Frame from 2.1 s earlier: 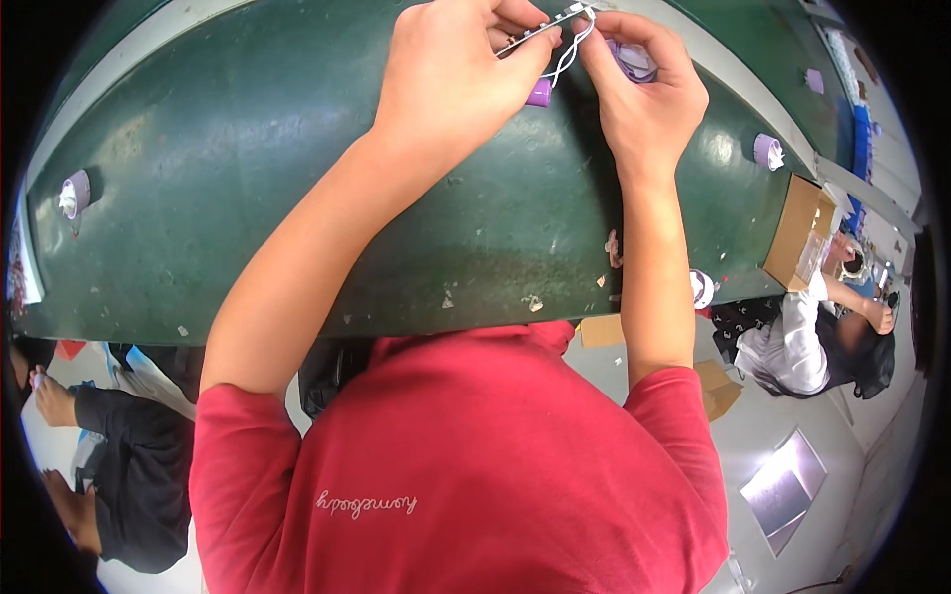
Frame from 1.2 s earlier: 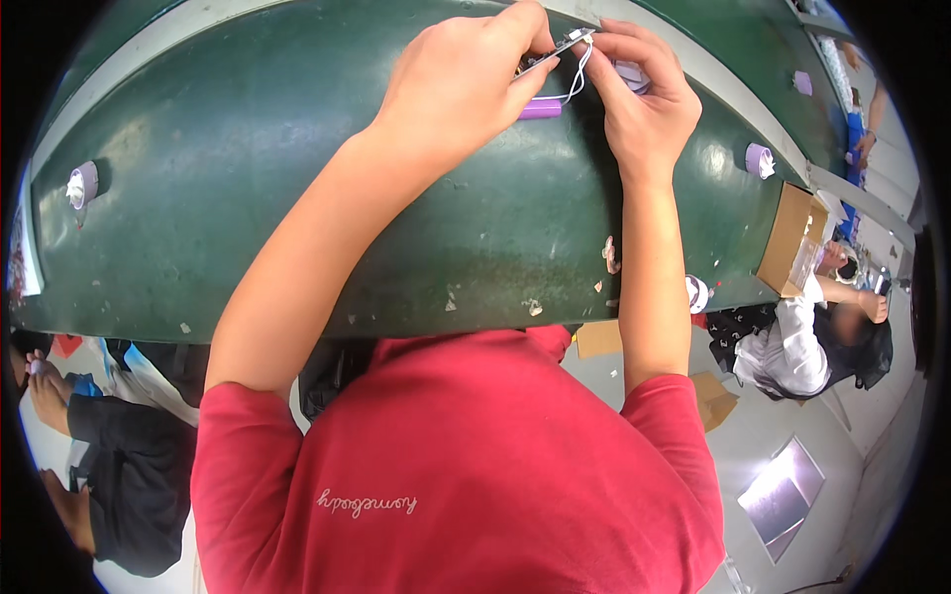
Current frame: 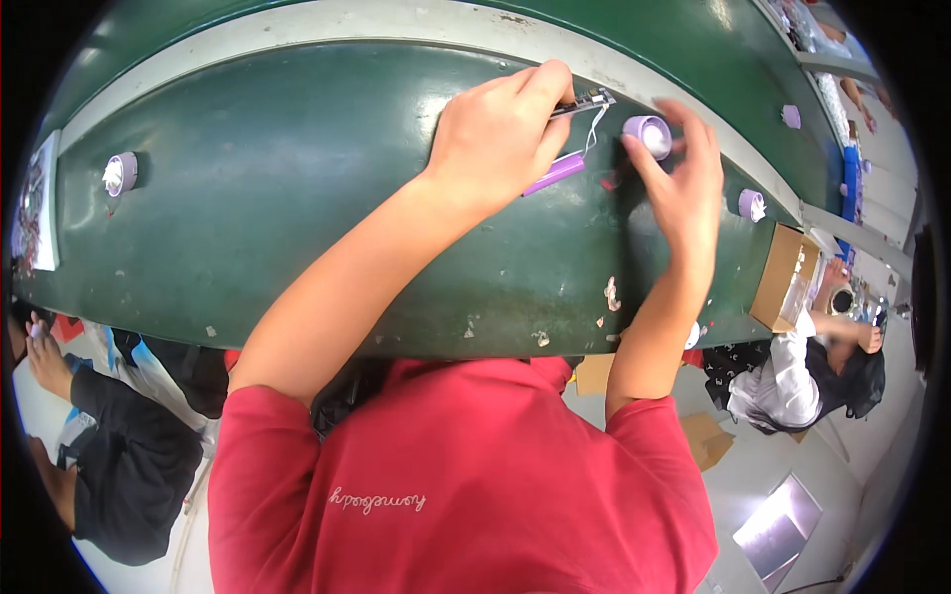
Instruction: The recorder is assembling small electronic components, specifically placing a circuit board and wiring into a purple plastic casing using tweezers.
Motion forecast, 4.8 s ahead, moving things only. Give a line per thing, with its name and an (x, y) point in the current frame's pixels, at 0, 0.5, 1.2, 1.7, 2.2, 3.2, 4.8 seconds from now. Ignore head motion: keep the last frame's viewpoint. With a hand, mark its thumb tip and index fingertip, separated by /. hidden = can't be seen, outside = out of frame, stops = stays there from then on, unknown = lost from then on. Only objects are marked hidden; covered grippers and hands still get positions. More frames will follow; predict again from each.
circuit board with wired purple battery: (576, 105) (584, 161) (581, 145) (588, 141) (590, 149) (591, 144) (579, 120)
round purple casing with white insert: (646, 138) (103, 140) (103, 140) (103, 140) (103, 140) hidden hidden
round purple casing with white insert: (692, 334) (687, 299) (676, 246) (682, 133) (671, 160) (652, 154) (637, 158)
left hand: (560, 115)/(559, 99) (571, 165)/(576, 148) (581, 151)/(573, 134) (579, 141)/(574, 129) (565, 147)/(571, 141) (573, 143)/(574, 136) (579, 130)/(584, 108)
right hand: (634, 138)/(663, 107) (706, 147)/(713, 102) (654, 258)/(672, 218) (674, 175)/(666, 119) (633, 151)/(662, 155) (620, 136)/(628, 130) (599, 129)/(621, 123)

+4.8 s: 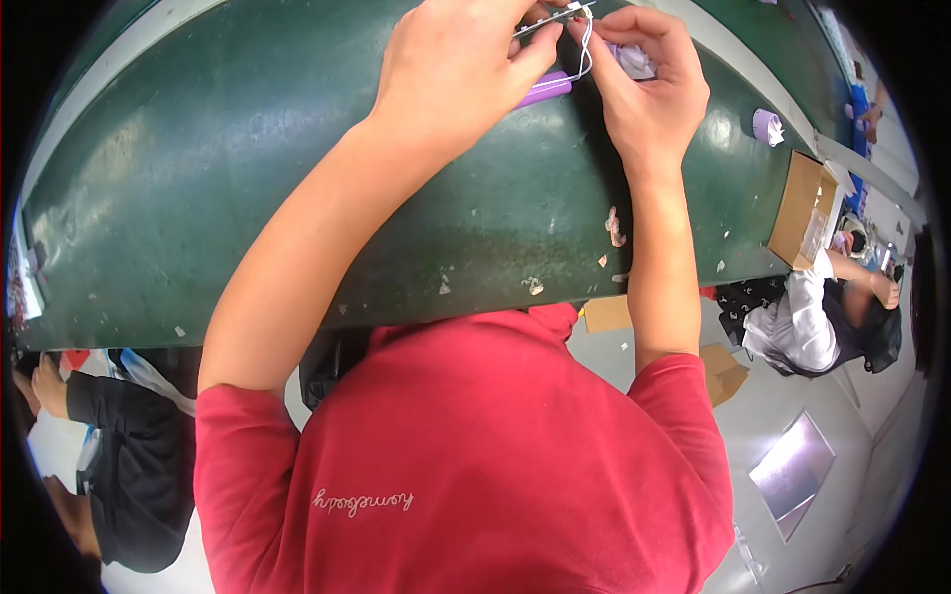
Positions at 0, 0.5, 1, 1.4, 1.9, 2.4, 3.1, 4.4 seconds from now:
round purple casing with white insert: (632, 61) (631, 61) (626, 63) (628, 65) (630, 59) (626, 53) (627, 53) (611, 64)
left hand: (551, 31)/(555, 5) (552, 30)/(551, 5) (555, 32)/(550, 14) (553, 32)/(541, 18) (552, 27)/(530, 7) (564, 29)/(549, 12) (561, 28)/outside (543, 42)/(538, 13)
right hand: (580, 34)/(607, 25) (576, 31)/(608, 28) (581, 35)/(607, 31) (566, 38)/(606, 40) (570, 28)/(610, 31) (571, 30)/(611, 22) (580, 30)/(592, 20) (573, 42)/(581, 32)

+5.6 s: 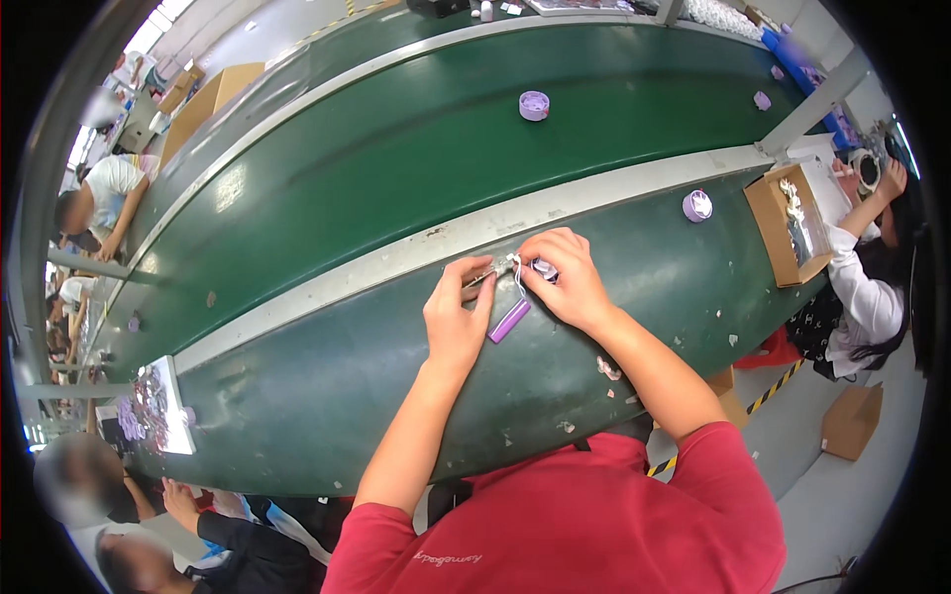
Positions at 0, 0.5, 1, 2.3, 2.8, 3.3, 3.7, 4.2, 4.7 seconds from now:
circuit board with wired purple battery: (487, 275) (492, 286) (481, 283) (492, 286) (482, 282) (530, 354) (529, 374) (543, 354) (524, 272)
round purple casing with white insert: (544, 269) (542, 273) (543, 267) (556, 291) (556, 345) (275, 379) stops
round purple casing with white insert: (533, 105) (533, 105) (533, 105) (533, 105) (533, 105) (533, 105) (533, 105) (533, 105) (406, 155)
left hand: (497, 279)/(482, 259) (492, 285)/(489, 267) (486, 284)/(480, 258) (499, 290)/(495, 267) (491, 278)/(482, 275) (516, 308)/(510, 311) (533, 300)/(523, 298) (531, 363)/(526, 340) (513, 285)/(509, 289)
right hand: (524, 271)/(526, 261) (524, 274)/(523, 262) (540, 286)/(547, 217) (551, 312)/(551, 279) (565, 364)/(550, 339) (539, 305)/(508, 250) (530, 272)/(528, 262) (476, 181)/(469, 114) (444, 152)/(444, 121)

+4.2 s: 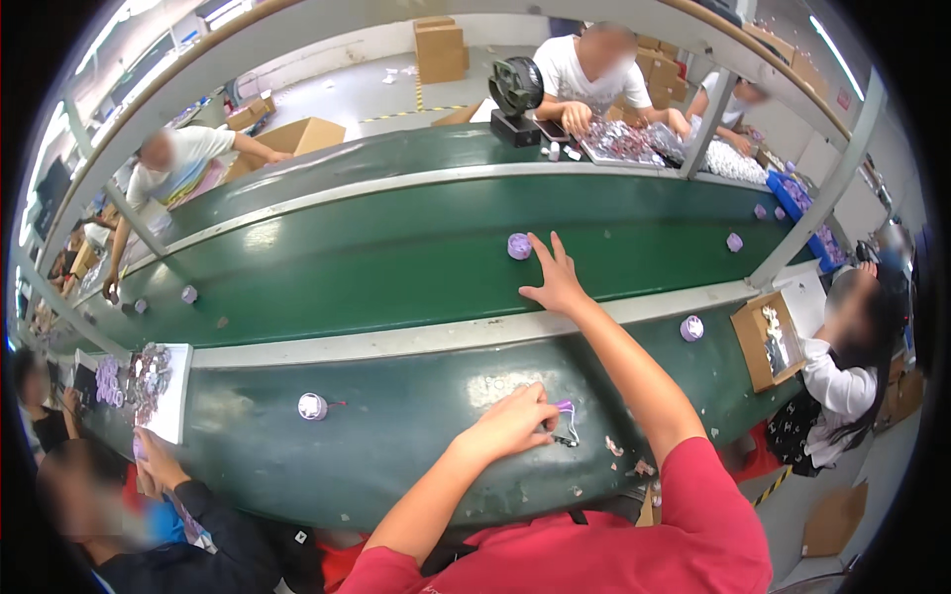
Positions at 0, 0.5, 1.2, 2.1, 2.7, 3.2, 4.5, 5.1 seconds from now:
circuit board with wired purple battery: (559, 437) (554, 368) (547, 364) (526, 371) (533, 371) stops
round purple casing with white insert: (520, 245) (508, 249) (593, 353) stops
left hand: (547, 442)/(547, 423) (545, 376)/(538, 380) (554, 384)/(530, 362) (531, 371)/(525, 367) (540, 368)/(532, 367) (541, 370)/(530, 374) stops
right hand: (524, 291)/(532, 235) (504, 261)/(510, 236) (586, 364)/(581, 339) (577, 378)/(579, 373) (560, 363)/(562, 353) (562, 354)/(561, 349) stops

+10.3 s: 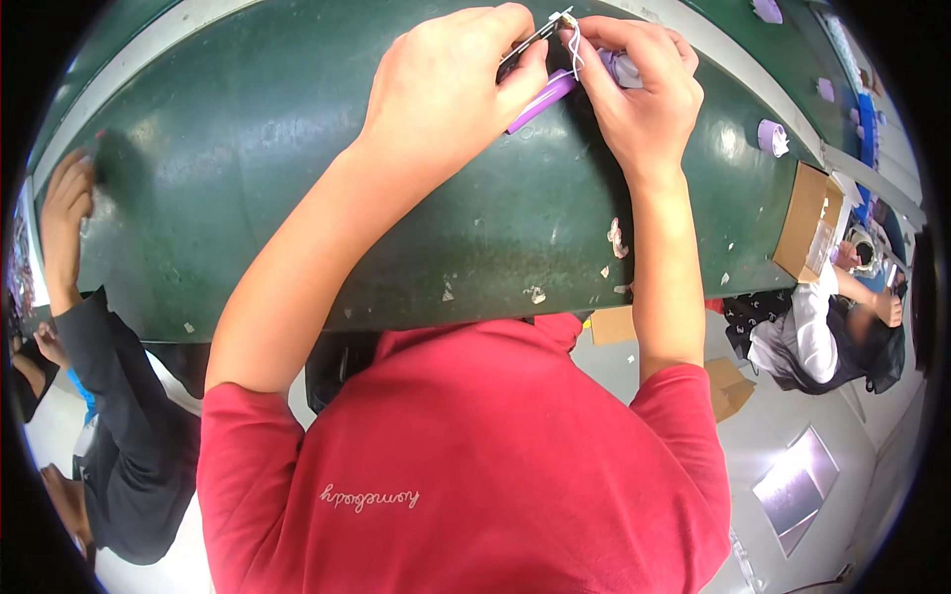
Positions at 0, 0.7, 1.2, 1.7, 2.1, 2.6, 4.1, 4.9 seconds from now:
circuit board with wired purple battery: (532, 37) (534, 40) (538, 41) (533, 44) (534, 44) (536, 46) (575, 128) (555, 117)
round purple casing with white insert: (621, 68) (626, 73) (626, 73) (623, 73) (623, 73) (628, 73) (140, 100) (140, 100)
round purple casing with white insert: (767, 9) (767, 9) (767, 9) (767, 9) (767, 9) (767, 9) (767, 9) (687, 82)
left hand: (540, 51)/(513, 46) (542, 51)/(515, 46) (538, 54)/(508, 46) (537, 55)/(507, 49) (540, 54)/(508, 46) (540, 57)/(510, 49) (577, 139)/(562, 126) (563, 128)/(545, 116)
right hand: (572, 38)/(581, 27) (570, 42)/(579, 35) (568, 41)/(577, 33) (569, 40)/(579, 35) (569, 40)/(578, 36) (570, 43)/(585, 38) outside (640, 87)/(660, 58)

